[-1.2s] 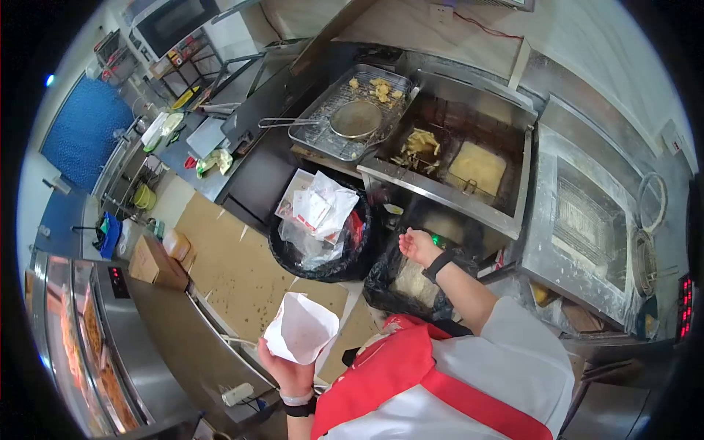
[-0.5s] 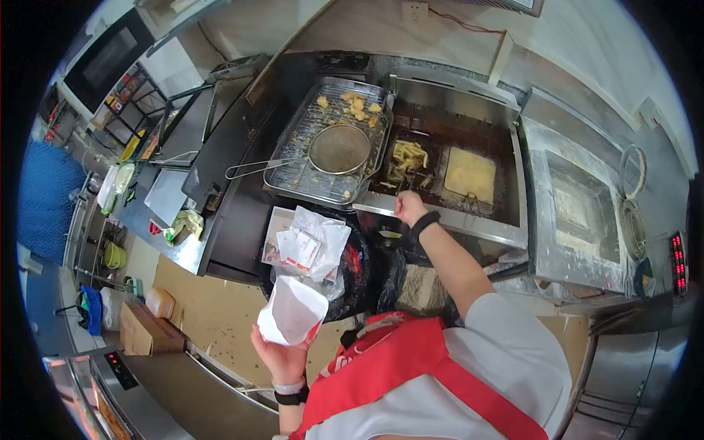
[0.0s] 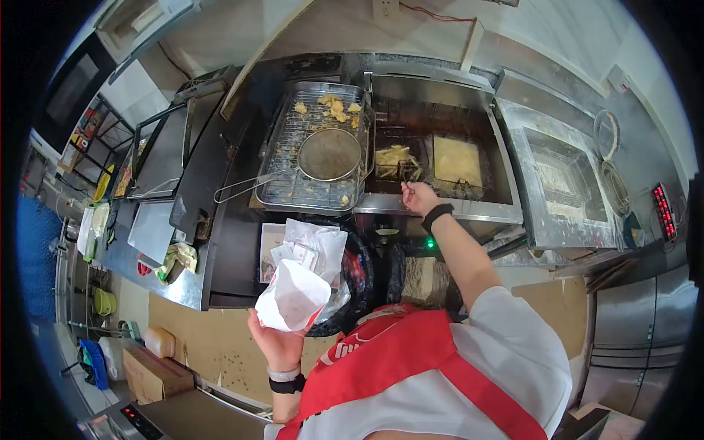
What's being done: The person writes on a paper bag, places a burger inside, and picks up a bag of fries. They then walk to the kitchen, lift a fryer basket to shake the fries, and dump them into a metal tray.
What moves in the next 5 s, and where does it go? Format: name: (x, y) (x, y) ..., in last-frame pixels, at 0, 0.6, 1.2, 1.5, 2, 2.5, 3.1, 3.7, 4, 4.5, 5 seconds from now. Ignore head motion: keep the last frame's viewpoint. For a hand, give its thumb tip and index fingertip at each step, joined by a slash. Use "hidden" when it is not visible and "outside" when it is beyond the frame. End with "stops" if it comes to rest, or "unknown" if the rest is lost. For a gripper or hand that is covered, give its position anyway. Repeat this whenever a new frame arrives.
white and red paper bag: (293, 297) (291, 289) (296, 283) (298, 284) (307, 286) (310, 288) (297, 302) (311, 281) (312, 273) (306, 279) (308, 283)
wire fryer basket with fries: (397, 162) (397, 163) (398, 162) (397, 166) (394, 168) (394, 168) (401, 163) (424, 150) (438, 102) (435, 97) (427, 126)
left hand: (250, 310)/(274, 286) (249, 299)/(273, 278) (253, 294)/(277, 272) (256, 298)/(279, 275) (264, 302)/(288, 276) (268, 302)/(293, 279) (256, 318)/(279, 293) (266, 289)/(292, 267) (267, 281)/(294, 261) (262, 286)/(290, 265) (263, 293)/(292, 273)
right hand: (408, 182)/(403, 184) (402, 182)/(397, 180) (404, 193)/(401, 190) (401, 203)/(397, 204) (409, 233)/(401, 241) (412, 239)/(405, 244) (413, 168)/(404, 166) (432, 174)/(430, 173) (441, 188)/(438, 187) (443, 186)/(441, 187) (440, 181)/(439, 182)

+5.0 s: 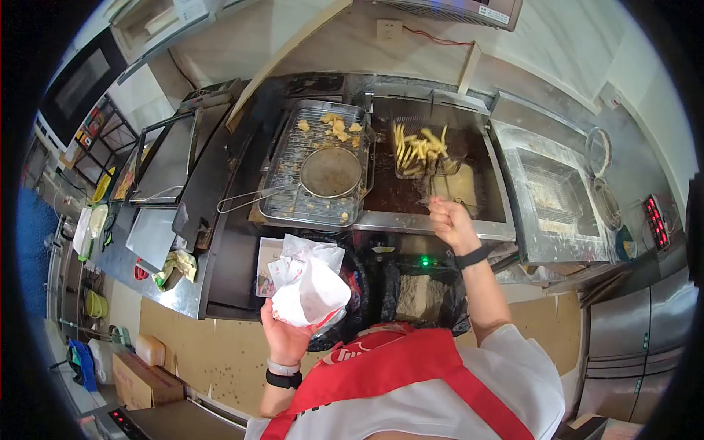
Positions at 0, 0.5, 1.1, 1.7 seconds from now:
white and red paper bag: (310, 293) (314, 286) (329, 271) (419, 272)
wire fryer basket with fries: (426, 146) (419, 161) (439, 159) (468, 162)
left hand: (266, 300)/(295, 282) (272, 294)/(299, 275) (289, 273)/(317, 258) (385, 262)/(417, 264)
right hand: (437, 198)/(436, 199) (433, 205)/(433, 208) (439, 216)/(443, 219) (441, 228)/(433, 237)

